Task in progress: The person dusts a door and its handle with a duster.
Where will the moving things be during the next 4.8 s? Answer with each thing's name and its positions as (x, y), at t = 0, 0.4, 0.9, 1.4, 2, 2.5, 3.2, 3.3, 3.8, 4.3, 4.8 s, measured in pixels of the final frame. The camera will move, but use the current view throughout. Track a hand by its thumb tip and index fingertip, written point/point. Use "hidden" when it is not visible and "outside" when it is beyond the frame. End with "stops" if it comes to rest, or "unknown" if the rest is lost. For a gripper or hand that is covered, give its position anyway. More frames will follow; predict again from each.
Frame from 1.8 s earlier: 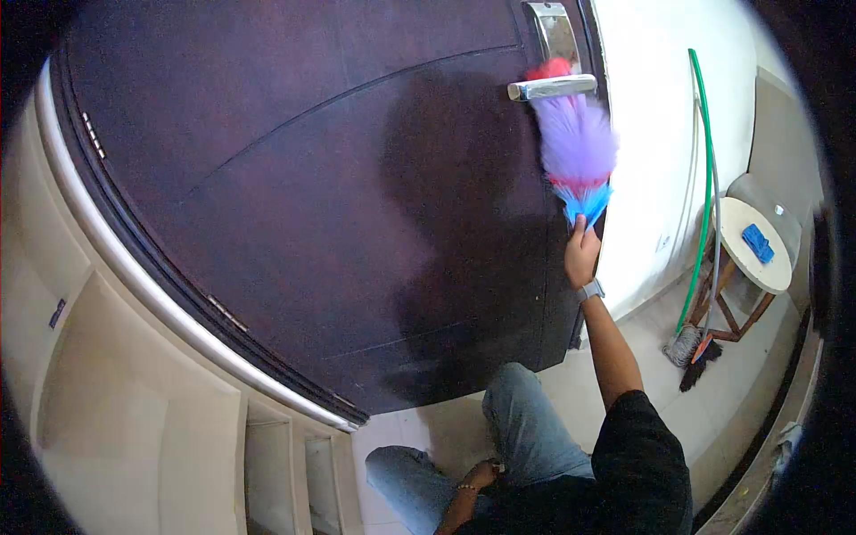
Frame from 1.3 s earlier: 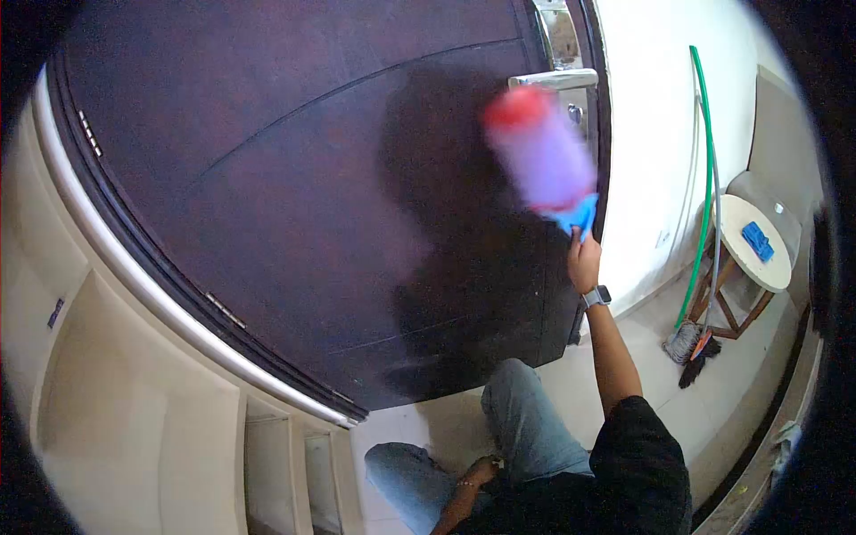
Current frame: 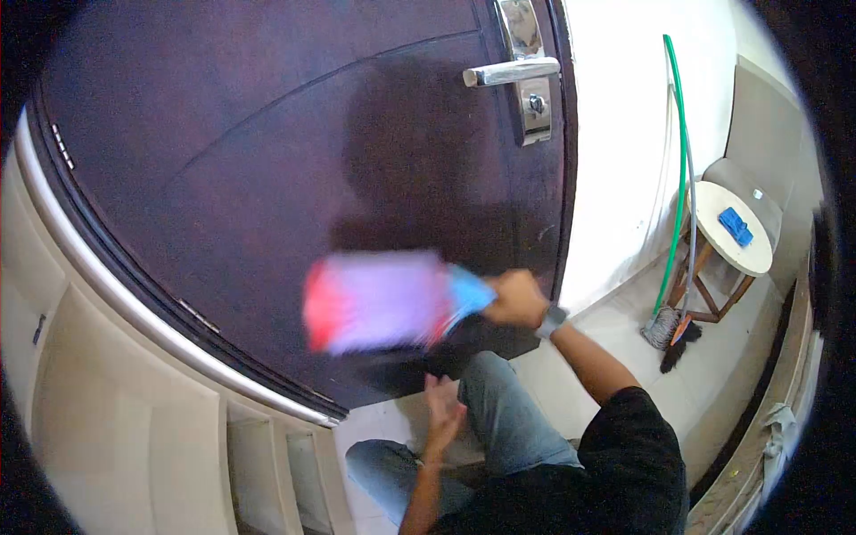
multicolored feather duster: (399, 300) (396, 432) (407, 452) (407, 451) (370, 296) (496, 56) (501, 71) (501, 75) (500, 69) (503, 69) (500, 82)
left hand: (457, 406)/(440, 382) (398, 420)/(401, 412) (412, 441)/(410, 438) (411, 442)/(412, 439) (393, 308)/(392, 295) (499, 68)/(481, 69) (505, 84)/(491, 85) (506, 84)/(492, 84) (501, 77)/(486, 76) (504, 80)/(490, 78) (504, 87)/(486, 86)
right hand: (481, 307)/(490, 298) (491, 256)/(490, 246) (543, 116)/(535, 101) (546, 116)/(539, 100) (546, 116)/(549, 100) (560, 112)/(549, 103) (558, 105)/(545, 100) (558, 107)/(544, 102) (542, 112)/(544, 94) (539, 106)/(546, 103) (534, 96)/(536, 111)

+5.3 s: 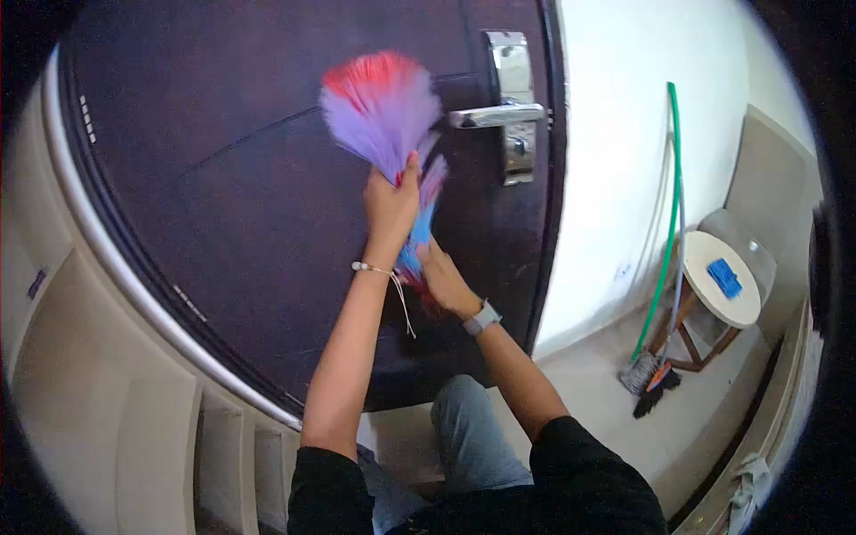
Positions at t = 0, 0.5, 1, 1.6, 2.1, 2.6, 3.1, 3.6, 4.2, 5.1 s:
multicolored feather duster: (395, 154) (452, 174) (353, 160) (269, 141) (196, 258) (186, 289) (191, 282) (205, 271) (216, 266) (268, 273)
left hand: (411, 156)/(399, 159) (355, 313)/(346, 296) (352, 389)/(348, 376) (228, 291)/(206, 272) (217, 296)/(197, 275) (220, 307)/(202, 284) (231, 343)/(210, 322) (224, 344)/(202, 321) unknown
right hand: (417, 248)/(408, 235) (460, 249)/(465, 246) (410, 223)/(417, 212) (299, 218)/(307, 213) (246, 256)/(253, 248) (226, 273)/(230, 261) (241, 290)/(243, 282) (259, 295)/(261, 287) (273, 278)/(276, 269) (330, 250)/(335, 240)

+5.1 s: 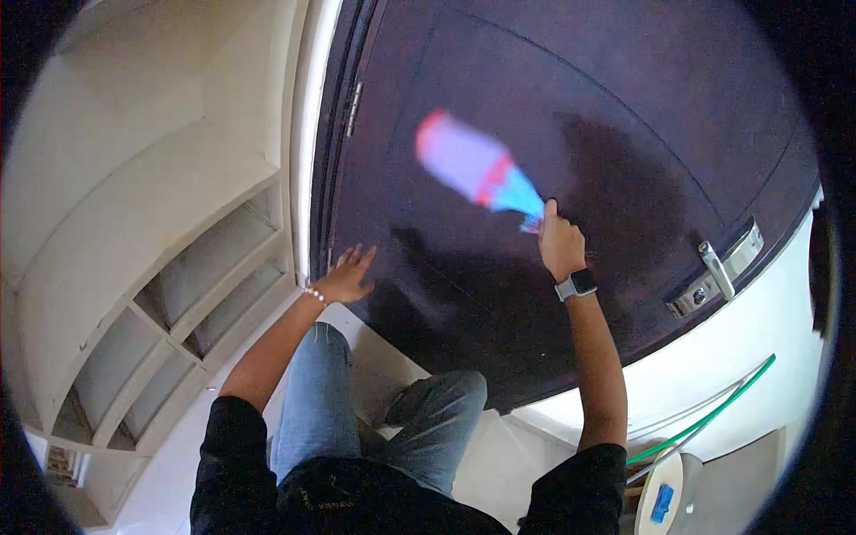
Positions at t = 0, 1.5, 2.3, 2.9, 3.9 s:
multicolored feather duster: (479, 170) (650, 202) (665, 243) (644, 274) (749, 282)
left hand: (374, 286)/(374, 246) (501, 256)/(516, 217) (478, 264)/(495, 229) (466, 285)/(483, 252) (411, 391)/(415, 374)
right hand: (548, 214)/(557, 212) (632, 281)/(639, 277) (630, 303)/(635, 304) (610, 326)/(617, 326) (710, 325)/(713, 328)

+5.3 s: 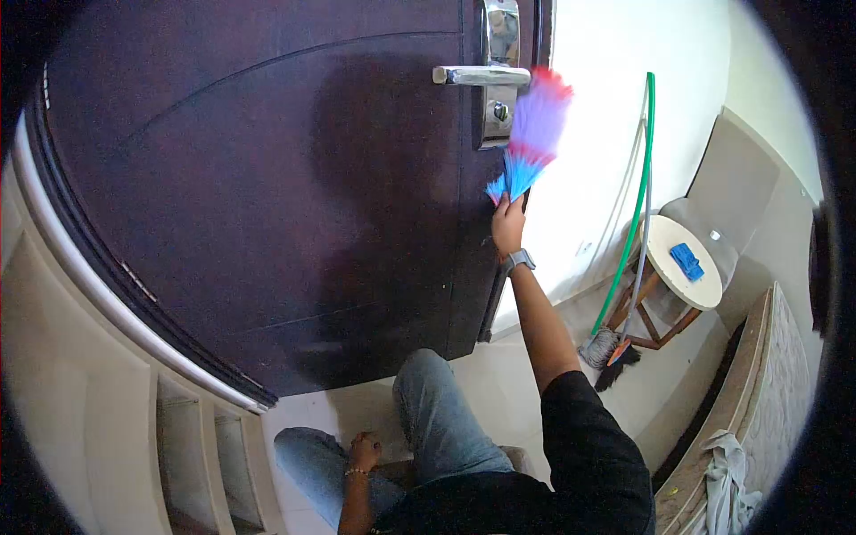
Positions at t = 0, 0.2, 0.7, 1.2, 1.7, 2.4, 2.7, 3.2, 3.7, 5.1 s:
multicolored feather duster: (532, 136) (519, 156) (488, 208) (462, 207) (394, 206) (344, 210) (265, 272) (333, 231) (333, 230) (252, 233)
left hand: (376, 444)/(373, 435) (377, 445)/(374, 435) (375, 450)/(375, 441) (376, 449)/(375, 441) (380, 448)/(377, 437) (363, 419)/(359, 408) (322, 320)/(316, 307) (316, 298)/(306, 293) (315, 294)/(302, 290) (276, 296)/(264, 291)
right hand: (505, 194)/(511, 192) (495, 217)/(500, 213) (462, 270)/(470, 260) (444, 279)/(452, 264) (416, 276)/(421, 256) (373, 287)/(377, 270) (328, 336)/(327, 306) (389, 241)/(394, 210) (423, 63)/(438, 65) (423, 72)/(437, 74)

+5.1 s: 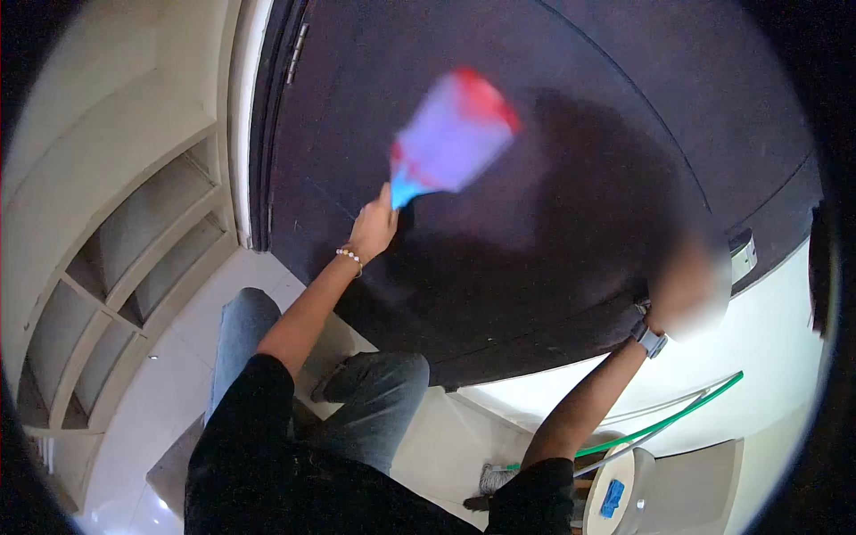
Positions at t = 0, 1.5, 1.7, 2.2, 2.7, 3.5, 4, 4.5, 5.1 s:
multicolored feather duster: (441, 144) (327, 104) (336, 108) (314, 124) (323, 124) (316, 127) (339, 127) (332, 122) (321, 128)
left hand: (396, 208)/(393, 192) (336, 167)/(329, 161) (341, 174)/(334, 163) (334, 176)/(327, 172) (339, 176)/(332, 172) (333, 187)/(327, 181) (336, 196)/(329, 183) (332, 187)/(326, 179) (321, 187)/(318, 179)
right hand: (692, 240)/(690, 247) (694, 240)/(693, 246) (694, 239)/(693, 245) (695, 241)/(694, 246) (749, 379)/(762, 352) (733, 435)/(772, 387) (706, 486)/(758, 452) unknown

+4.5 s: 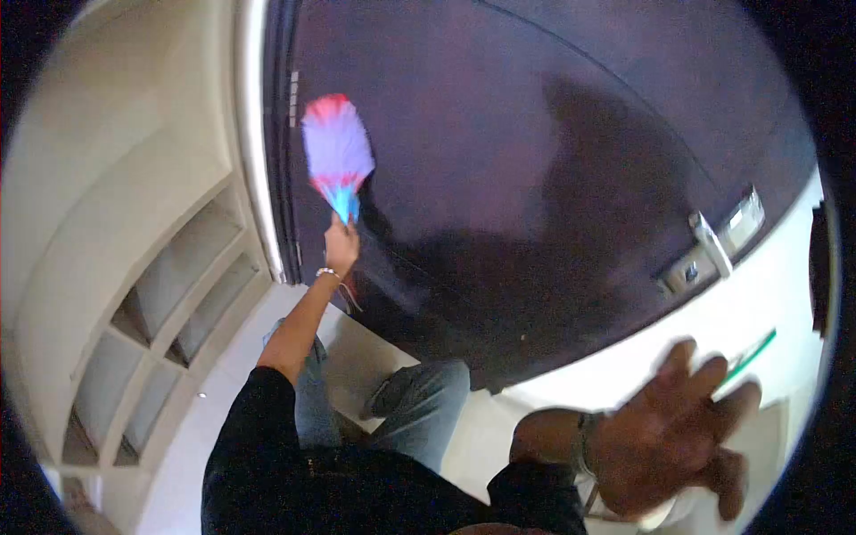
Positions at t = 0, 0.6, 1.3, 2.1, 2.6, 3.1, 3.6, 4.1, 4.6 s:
multicolored feather duster: (338, 158) (329, 165) (328, 163) (368, 160) (457, 221) (489, 269) (534, 268) (576, 279) (602, 315)
left hand: (349, 217)/(343, 211) (339, 219)/(335, 212) (340, 216)/(336, 212) (356, 229)/(347, 211) (401, 254)/(401, 234) (427, 271)/(432, 251) (470, 288)/(478, 269) (508, 301)/(516, 283) (542, 325)/(548, 309)
right hand: (701, 521)/(738, 503) outside outside/(650, 532) (720, 238)/(724, 221) (698, 205)/(699, 211) (694, 210)/(694, 217) (695, 209)/(695, 222) (717, 232)/(709, 231) (715, 228)/(709, 229)

